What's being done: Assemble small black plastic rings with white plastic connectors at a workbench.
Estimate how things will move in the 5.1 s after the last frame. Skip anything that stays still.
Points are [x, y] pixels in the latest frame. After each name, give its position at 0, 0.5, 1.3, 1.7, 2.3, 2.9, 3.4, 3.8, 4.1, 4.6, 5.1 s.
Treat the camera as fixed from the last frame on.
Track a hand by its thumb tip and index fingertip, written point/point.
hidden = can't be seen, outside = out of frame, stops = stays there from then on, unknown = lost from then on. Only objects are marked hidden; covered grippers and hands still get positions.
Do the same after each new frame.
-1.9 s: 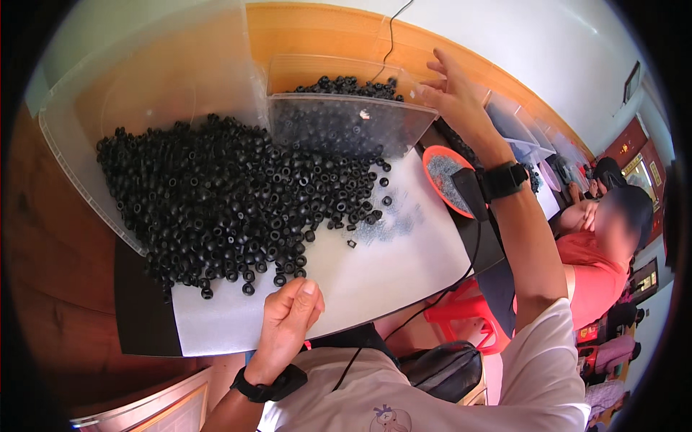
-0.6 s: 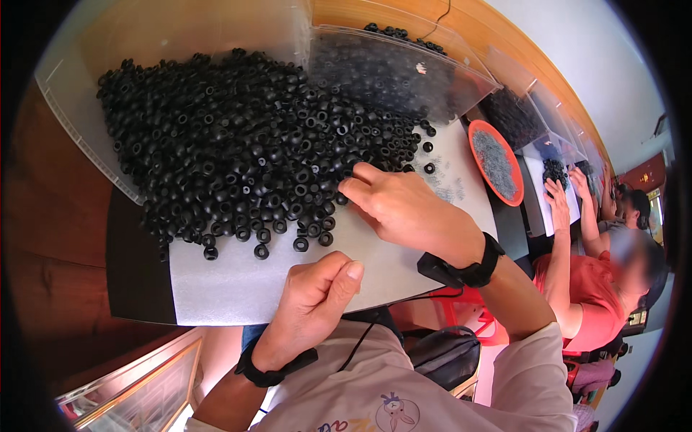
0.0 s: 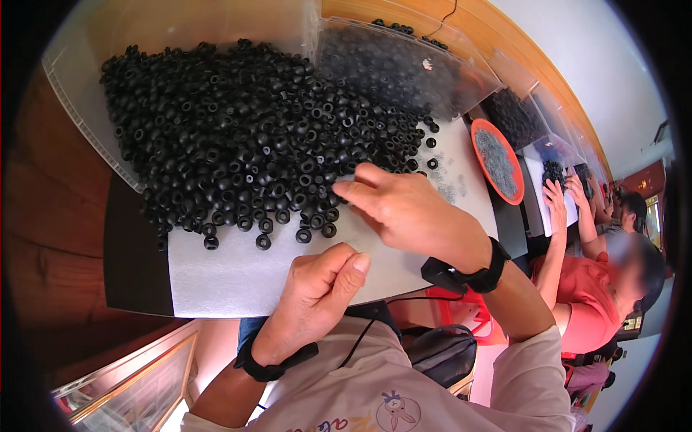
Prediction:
round black plastic ring: hidden hidden [358, 245] [356, 248] [354, 250] [353, 254] [356, 260] [344, 265] [349, 266] [345, 260] [353, 266]
left hand: [367, 260]/[350, 276] [348, 234]/[354, 252] [341, 235]/[358, 245] [349, 248]/[358, 246] [342, 249]/[354, 241] [339, 255]/[354, 249] [351, 260]/[358, 259] [333, 258]/[351, 259] [339, 267]/[351, 262] [337, 258]/[348, 249] [345, 260]/[361, 254]
right hand: [372, 213]/[362, 200] [367, 202]/[364, 195] [366, 256]/[357, 232] [370, 259]/[354, 229] [365, 263]/[358, 238] [379, 269]/[371, 242] [363, 192]/[357, 184] [364, 204]/[362, 194] [369, 241]/[369, 241] [372, 270]/[351, 243] [362, 274]/[349, 240]

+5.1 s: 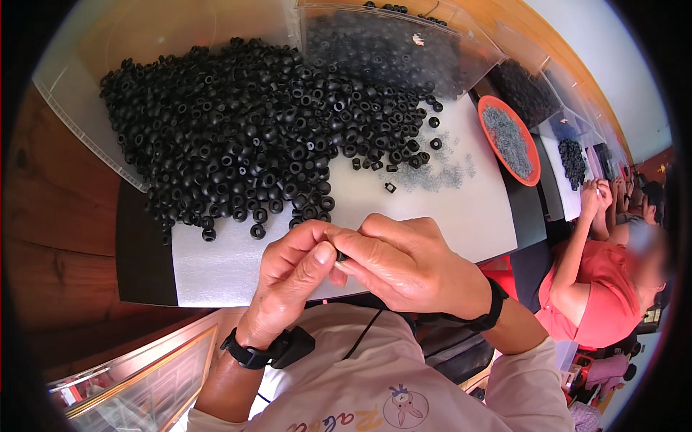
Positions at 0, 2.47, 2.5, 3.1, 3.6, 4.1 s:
round black plastic ring: [338, 254] [339, 254] [339, 255] [349, 262] [353, 267] [356, 278]
small black slotted plastic insert: [390, 187] [359, 258] [360, 259] [362, 268] [362, 275] [357, 284]
left hand: [327, 248]/[349, 242] [324, 236]/[342, 258] [325, 237]/[343, 259] [340, 245]/[346, 265] [347, 247]/[340, 275] [349, 258]/[358, 283]
right hand: [350, 263]/[326, 227] [363, 270]/[357, 243] [362, 273]/[357, 245] [365, 278]/[378, 264] [372, 291]/[374, 267] [358, 300]/[343, 252]

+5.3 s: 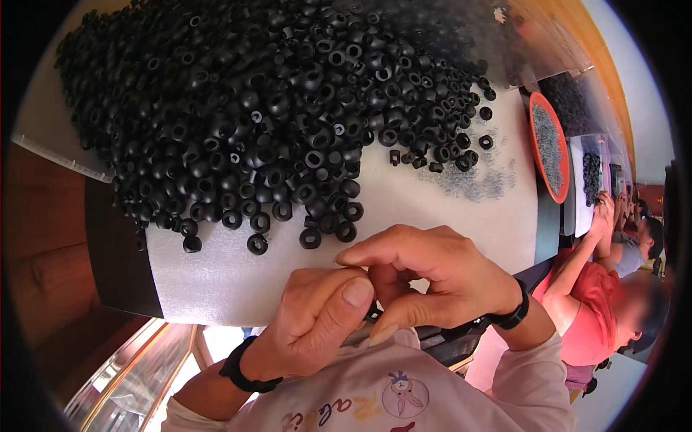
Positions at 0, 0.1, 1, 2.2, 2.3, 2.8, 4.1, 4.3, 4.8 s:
left hand: [363, 283]/[357, 309] [358, 288]/[355, 312] [362, 296]/[363, 302] [379, 316]/[373, 308] [381, 313]/[374, 306] [374, 299]/[368, 297] [374, 294]/[374, 306] [374, 282]/[376, 299] [379, 277]/[373, 297]
right hand: [370, 339]/[351, 275] [366, 346]/[355, 276] [364, 322]/[387, 312] [364, 328]/[387, 313] [365, 330]/[387, 315] [365, 313]/[389, 307] [377, 347]/[351, 283] [373, 331]/[348, 277] [376, 334]/[344, 260]

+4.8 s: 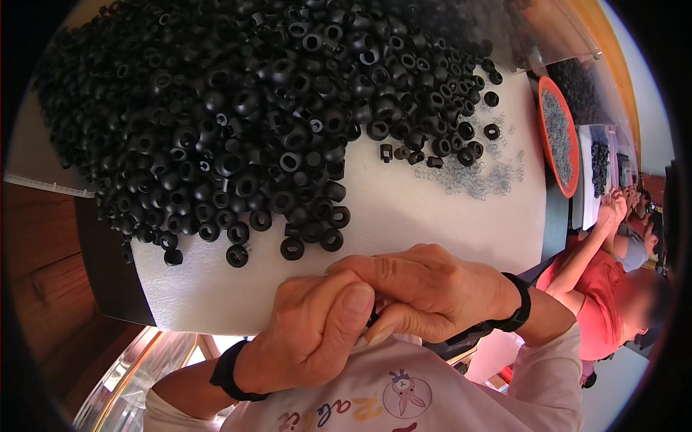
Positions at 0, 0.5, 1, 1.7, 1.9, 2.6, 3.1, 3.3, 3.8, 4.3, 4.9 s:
round black plastic ring: hidden hidden hidden [361, 295] [357, 299] [354, 298] [354, 303] [357, 307] [360, 319] [366, 321] [361, 302]
small black slotted plastic insert: [372, 320] hidden hidden [373, 306] [368, 303] [367, 308] [364, 320] [378, 322] [372, 323] [375, 325] [368, 321]
left hand: [369, 291]/[365, 308] [372, 298]/[367, 309] [363, 297]/[367, 294] [339, 276]/[355, 302] [334, 276]/[352, 304] [329, 278]/[349, 302] [329, 283]/[345, 309] [336, 289]/[344, 310] [345, 305]/[351, 319] [354, 308]/[356, 319] [347, 289]/[350, 307]
right hand: [367, 348]/[331, 270] [364, 343]/[344, 275] [357, 343]/[338, 274] [361, 315]/[381, 294] [357, 310]/[378, 302] [365, 317]/[379, 308] [363, 323]/[369, 324] [375, 325]/[386, 318] [367, 326]/[379, 320] [374, 324]/[383, 325] [379, 316]/[375, 323]

